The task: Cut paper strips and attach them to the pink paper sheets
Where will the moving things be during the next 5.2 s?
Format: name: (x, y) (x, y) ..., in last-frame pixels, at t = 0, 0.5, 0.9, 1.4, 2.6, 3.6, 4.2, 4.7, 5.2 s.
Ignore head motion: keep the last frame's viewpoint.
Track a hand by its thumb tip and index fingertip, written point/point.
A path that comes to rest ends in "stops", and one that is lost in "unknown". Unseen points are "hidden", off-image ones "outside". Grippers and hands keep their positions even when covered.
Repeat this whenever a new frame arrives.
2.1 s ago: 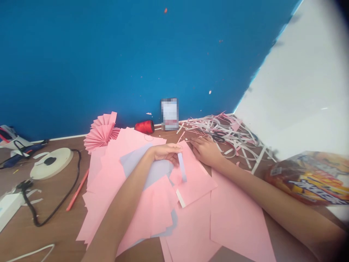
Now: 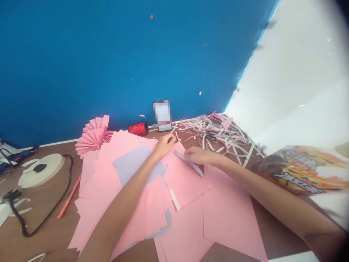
narrow lavender paper strip: (189, 162) (188, 163) (189, 165) (189, 165) (188, 163) (186, 152) (187, 154) stops
left hand: (176, 138)/(176, 142) (173, 141)/(179, 139) (169, 142)/(176, 136) (171, 142)/(178, 138) (169, 129)/(174, 133) (176, 142)/(175, 144) stops
right hand: (186, 159)/(191, 160) (186, 161)/(192, 160) (189, 162)/(194, 160) (190, 164)/(195, 163) (188, 161)/(194, 162) (198, 165)/(200, 165) (199, 167)/(203, 169) stops

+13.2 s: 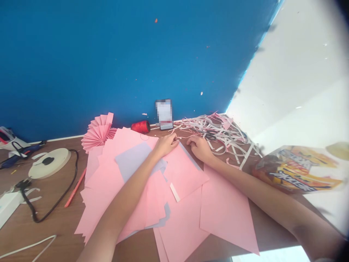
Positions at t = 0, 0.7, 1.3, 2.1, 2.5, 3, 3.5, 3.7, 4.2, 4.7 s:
lavender paper sheet: (135, 162) (135, 162) (135, 162) (138, 165) (138, 161) (137, 155) (144, 158) (152, 162) (176, 166) (177, 166)
left hand: (177, 141)/(176, 141) (173, 137)/(174, 137) (167, 147)/(168, 145) (145, 153)/(147, 144) (145, 150)/(147, 141) (140, 142)/(146, 136) (152, 138)/(156, 134) (161, 139)/(163, 136) (180, 150)/(182, 141) (179, 151)/(182, 141)
right hand: (194, 144)/(187, 146) (205, 133)/(200, 130) (189, 150)/(185, 150) (200, 145)/(198, 143) (194, 138)/(192, 136) (195, 139)/(193, 131) (204, 138)/(202, 133) (208, 137)/(206, 134) stops

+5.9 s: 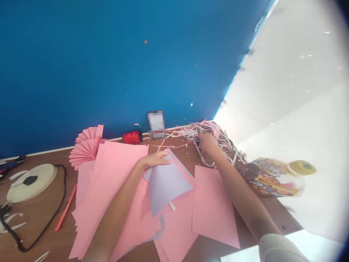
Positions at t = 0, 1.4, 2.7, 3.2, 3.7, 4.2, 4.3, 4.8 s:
lavender paper sheet: (166, 181) (160, 169) (173, 168) (174, 165) (172, 169) (172, 175) stops
black-handled scissors: (198, 139) (191, 141) (180, 146) (174, 148) (175, 151) (175, 139) (176, 139) (175, 142)
left hand: (171, 162)/(171, 163) (160, 154)/(162, 153) (166, 152)/(170, 148) (165, 145)/(167, 145) (168, 142)/(168, 146) (172, 148)/(169, 151) stops
right hand: (203, 142)/(199, 137) (192, 143)/(188, 136) (176, 148)/(171, 147) (174, 149)/(168, 141) (173, 148)/(168, 142) (175, 144)/(171, 136) (175, 145)/(170, 137) (176, 149)/(170, 141)

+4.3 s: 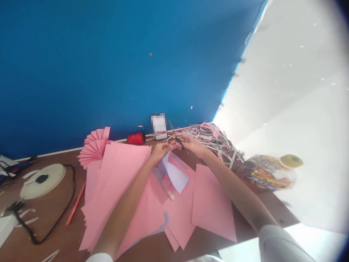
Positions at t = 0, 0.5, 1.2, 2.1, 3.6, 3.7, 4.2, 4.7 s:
lavender paper sheet: (174, 172) (175, 171) (180, 168) (180, 170) (163, 150) (167, 152) (164, 162) (158, 166)
black-handled scissors: (177, 138) (176, 141) (181, 137) (176, 146) (186, 135) (185, 136) (185, 149) (186, 148)
folded pink paper with white tape: (168, 185) (168, 185) (168, 185) (168, 185) (168, 185) (168, 185) (180, 178) (182, 167)
left hand: (173, 147)/(171, 151) (174, 148)/(171, 151) (171, 144)/(174, 143) (174, 148)/(176, 146) (157, 140)/(158, 138) (160, 142)/(161, 140) (159, 147)/(162, 144) (157, 151)/(161, 147)
right hand: (177, 144)/(172, 137) (177, 148)/(172, 141) (180, 142)/(176, 134) (179, 150)/(170, 141) (184, 139)/(183, 137) (183, 141)/(182, 139) (182, 152)/(182, 155) (184, 150)/(184, 152)

